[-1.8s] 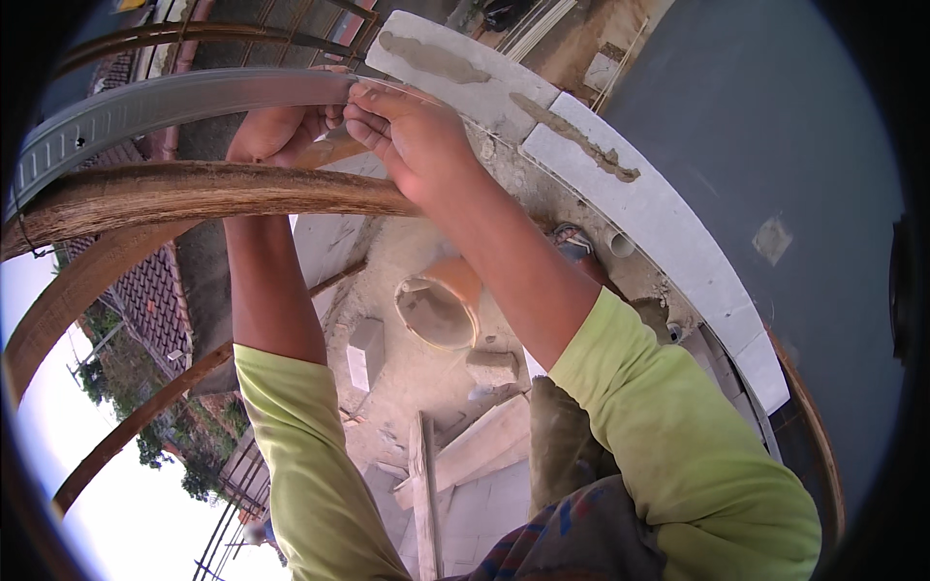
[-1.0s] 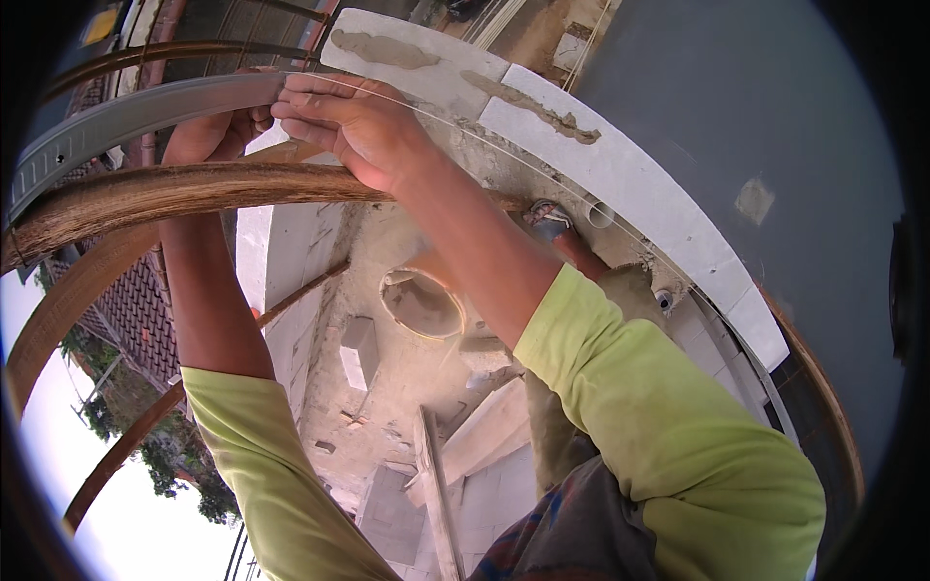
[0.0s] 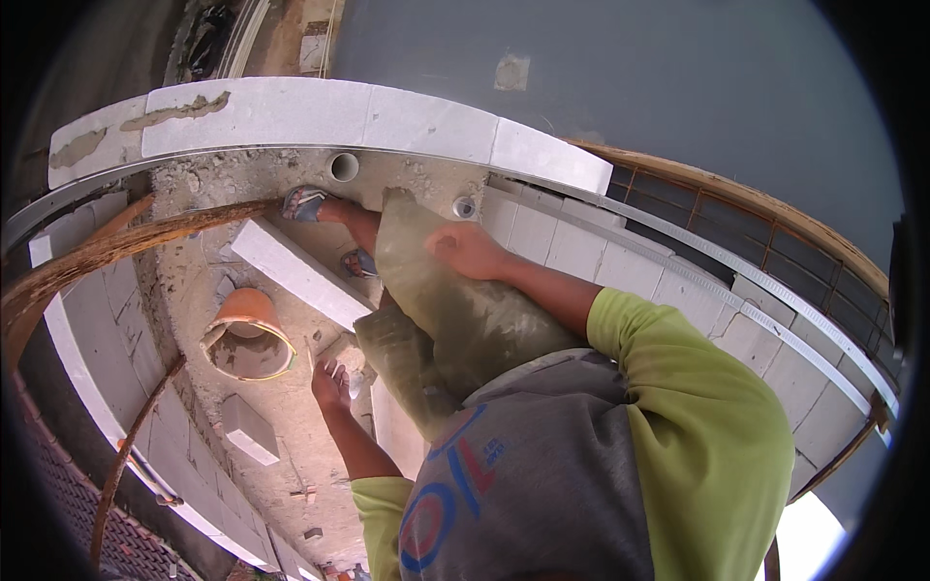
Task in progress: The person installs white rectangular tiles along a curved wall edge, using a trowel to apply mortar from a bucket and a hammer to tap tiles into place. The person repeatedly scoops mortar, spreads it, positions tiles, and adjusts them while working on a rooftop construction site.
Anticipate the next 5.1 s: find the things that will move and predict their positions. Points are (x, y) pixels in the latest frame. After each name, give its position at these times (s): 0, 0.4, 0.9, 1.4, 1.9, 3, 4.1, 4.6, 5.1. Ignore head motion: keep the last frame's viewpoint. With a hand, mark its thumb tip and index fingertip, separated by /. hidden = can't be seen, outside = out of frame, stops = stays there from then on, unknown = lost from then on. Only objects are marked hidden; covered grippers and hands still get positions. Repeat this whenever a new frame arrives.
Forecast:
thin white guide string: (247, 163) (352, 166) (452, 178) (451, 190) (449, 192) (468, 189) stops
left hand: (320, 358)/(324, 354) (314, 423)/(315, 421) (528, 233)/(522, 239) (576, 201)/(575, 206) (579, 208)/(572, 205) (590, 195)/(583, 192) (582, 198)/(573, 198) stops
right hand: (437, 247)/(430, 244) (585, 219)/(572, 212) (580, 204)/(571, 204) (579, 207)/(574, 208) (580, 216)/(573, 211) (576, 215)/(569, 210) (583, 218)/(574, 215) (581, 216)/(573, 215) (579, 211)/(578, 209)

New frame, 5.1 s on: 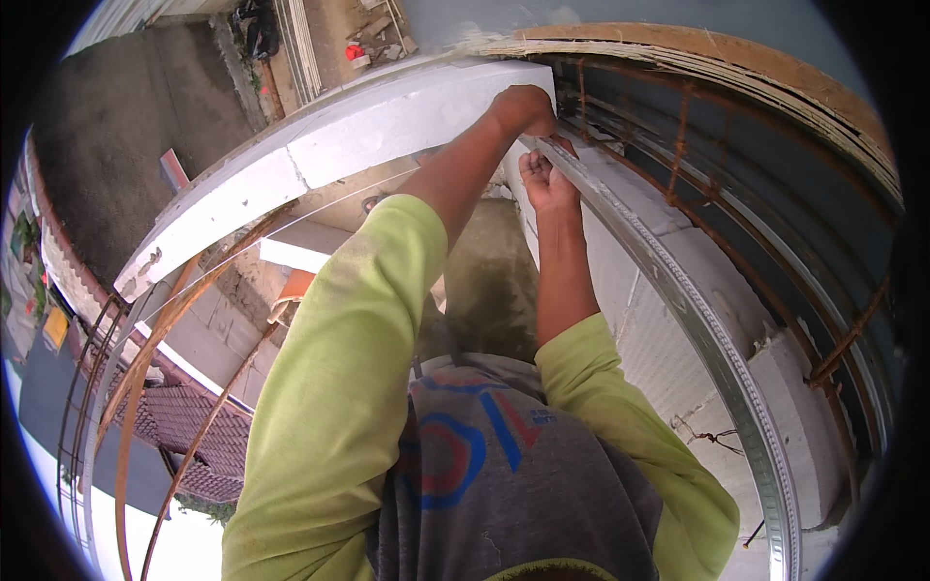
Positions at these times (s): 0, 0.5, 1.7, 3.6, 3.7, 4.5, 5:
thin white guide string: (331, 203) (329, 198) (327, 201) (330, 220) (329, 221) (302, 214) (341, 209)
left hand: (542, 131)/(534, 123) (552, 131)/(545, 118) (525, 165)/(521, 152) (555, 158)/(547, 157) (557, 159)/(548, 157) (546, 166)/(551, 161) (571, 164)/(563, 166)
right hand: (553, 139)/(551, 137) (552, 137)/(546, 136) (559, 140)/(564, 137) (594, 180)/(598, 179) (593, 183)/(594, 182) (608, 197)/(601, 190) (608, 212)/(599, 205)

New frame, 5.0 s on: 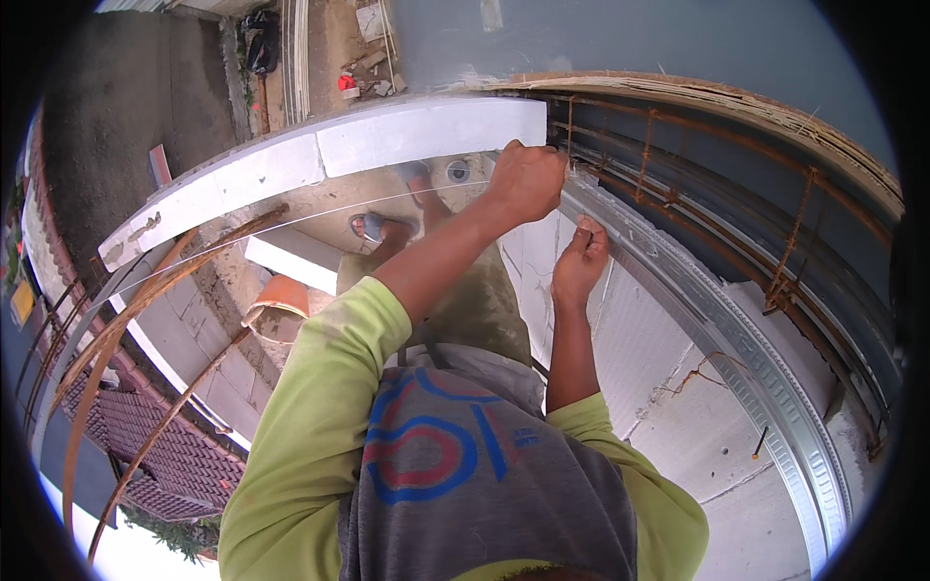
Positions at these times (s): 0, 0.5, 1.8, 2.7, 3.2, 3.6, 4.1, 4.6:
thin white guide string: (341, 209) (337, 209) (344, 181) (360, 198) (323, 180) (316, 151) (316, 151) hidden
left hand: (558, 177)/(551, 179) (515, 222)/(522, 212) (589, 195)/(593, 174) (582, 195)/(595, 174) (594, 196)/(594, 166) (471, 187)/(459, 163) (329, 320)/(341, 312) (299, 337)/(303, 328)
right hand: (585, 222)/(576, 218) (552, 218)/(558, 209) (612, 148)/(614, 137) (585, 221)/(594, 224) (606, 155)/(616, 156) (501, 150)/(509, 128) (322, 309)/(316, 300) (252, 308)/(253, 311)

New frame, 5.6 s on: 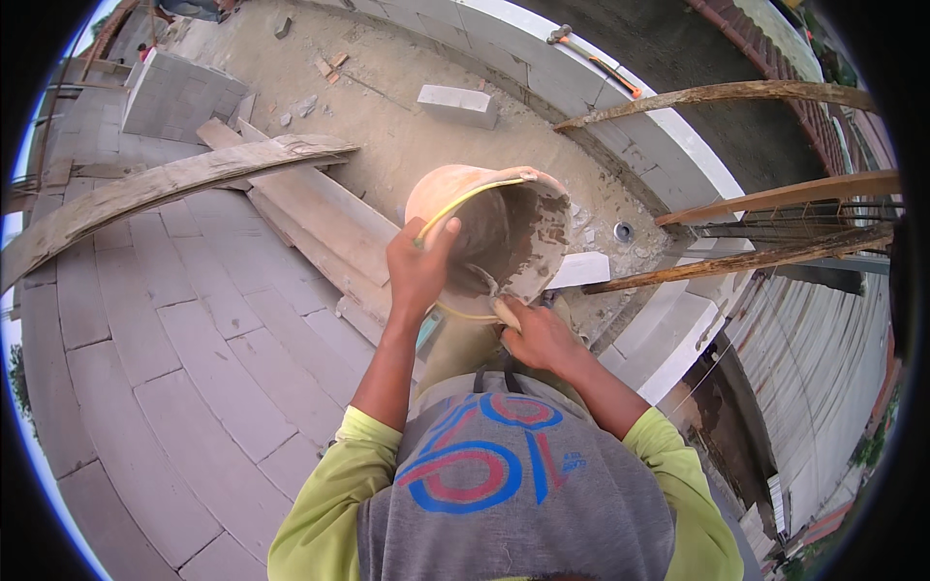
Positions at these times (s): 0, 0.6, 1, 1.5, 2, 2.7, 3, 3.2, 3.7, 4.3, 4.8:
orange mortar bucket with yellow handle: (487, 237) (648, 264) (698, 294) (633, 277) (540, 263) (602, 289) (614, 296) (579, 286) (466, 261) (513, 279) (536, 278)
wooden-handled mortar trowel: (491, 295) (623, 305) (710, 372) (724, 319) (668, 367) (658, 396) (681, 394) (627, 347) (640, 315) (652, 321) (679, 299)
left hand: (456, 222)/(450, 232) (589, 219)/(581, 220) (660, 251)/(653, 252) (577, 241)/(577, 236) (461, 251)/(452, 240) (546, 251)/(539, 242) (564, 247)/(558, 239) (521, 239)/(523, 234) (398, 234)/(385, 230) (431, 261)/(425, 260) (461, 252)/(448, 247)
right hand: (517, 329)/(506, 292) (651, 377)/(642, 343) (721, 412)/(717, 385) (724, 346)/(721, 338) (653, 395)/(669, 389) (642, 423)/(657, 419) (662, 432)/(670, 419) (640, 376)/(632, 366) (642, 314)/(633, 304) (655, 290)/(646, 309) (688, 297)/(686, 301)

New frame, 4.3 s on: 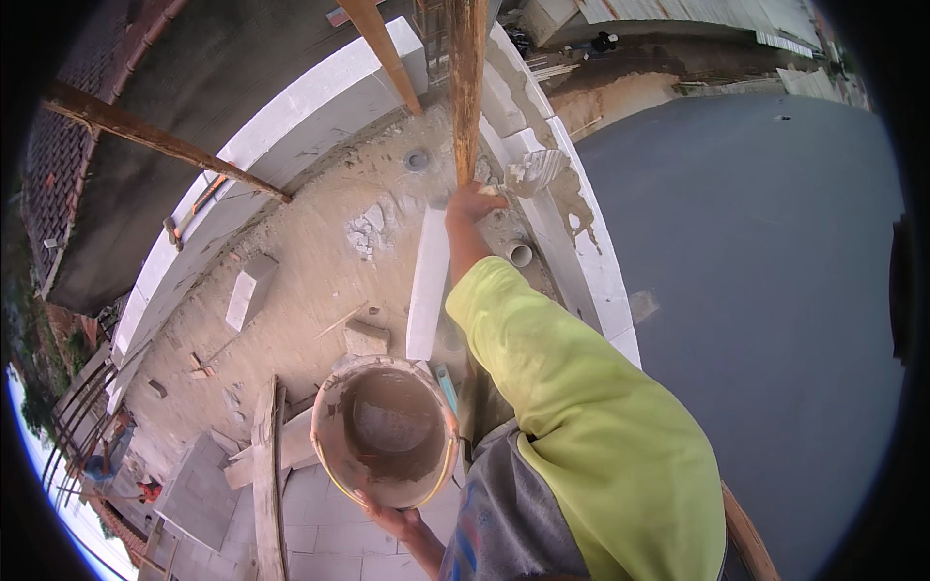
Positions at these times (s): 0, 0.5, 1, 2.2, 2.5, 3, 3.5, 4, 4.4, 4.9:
orange mortar bucket with yellow handle: (385, 433) (389, 410) (398, 419) (408, 354) (350, 312) (338, 306) stops
wooden-handled mortar trowel: (523, 179) (509, 145) (518, 183) (440, 351) (337, 288) stops
long white rectangular block: (429, 283) (429, 283) (429, 283) (429, 283) (429, 283) (389, 318) (371, 456) (368, 561) outside (641, 501)
left hand: (354, 492)/(358, 472) (351, 470)/(351, 454) (361, 472)/(359, 453) (384, 396)/(385, 387) (354, 353)/(353, 346) (358, 357)/(364, 355) (426, 421)/(410, 399) (402, 437)/(386, 419) (347, 544)/(327, 524) (456, 438)/(459, 426)
right hand: (480, 182)/(500, 199) (496, 166)/(502, 163) (532, 200)/(518, 204) (478, 339)/(469, 328) (458, 280)/(430, 279) (443, 285)/(418, 290) (435, 390)/(386, 375) (419, 516)/(356, 508) (496, 515)/(422, 513) (687, 467)/(732, 426)

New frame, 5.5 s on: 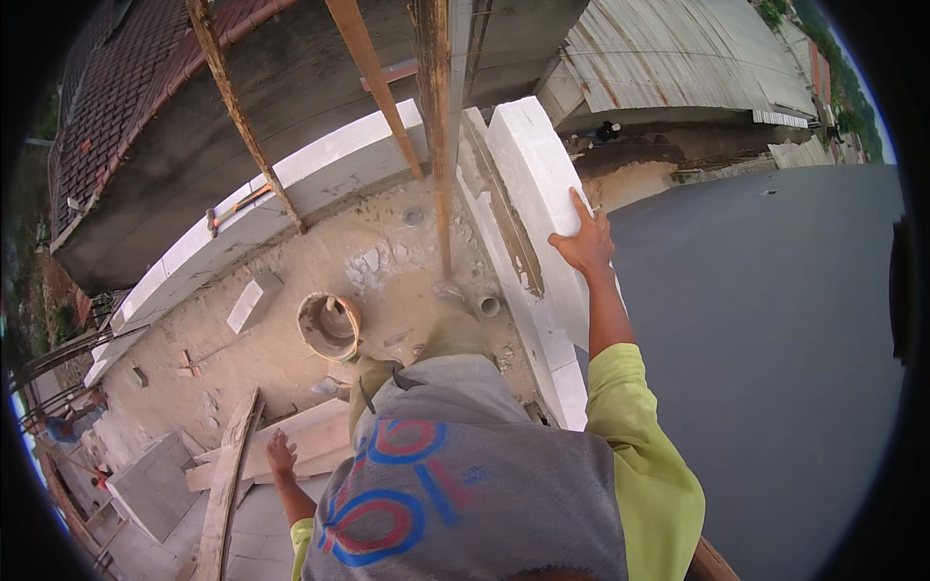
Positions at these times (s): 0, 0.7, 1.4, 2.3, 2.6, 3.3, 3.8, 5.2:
long white rectangular block: (552, 211) (519, 187) (511, 183) (504, 186) (505, 183) (514, 197) (526, 204) (505, 200)
hammer with orange and black handle: (237, 208) (237, 208) (237, 208) (237, 208) (237, 208) (237, 208) (246, 209) (522, 418)
left hand: (281, 430)/(278, 427) (337, 469)/(334, 467) (333, 455)/(330, 452) (326, 427)/(323, 423) (346, 431)/(343, 427) (297, 295)/(303, 298) (245, 205)/(250, 224) (539, 182)/(534, 164)
right hand: (558, 240)/(576, 189) (507, 208)/(522, 163) (511, 228)/(519, 173) (508, 222)/(518, 168) (508, 223)/(516, 168) (514, 221)/(529, 172) (484, 344)/(506, 315) (534, 417)/(528, 415)

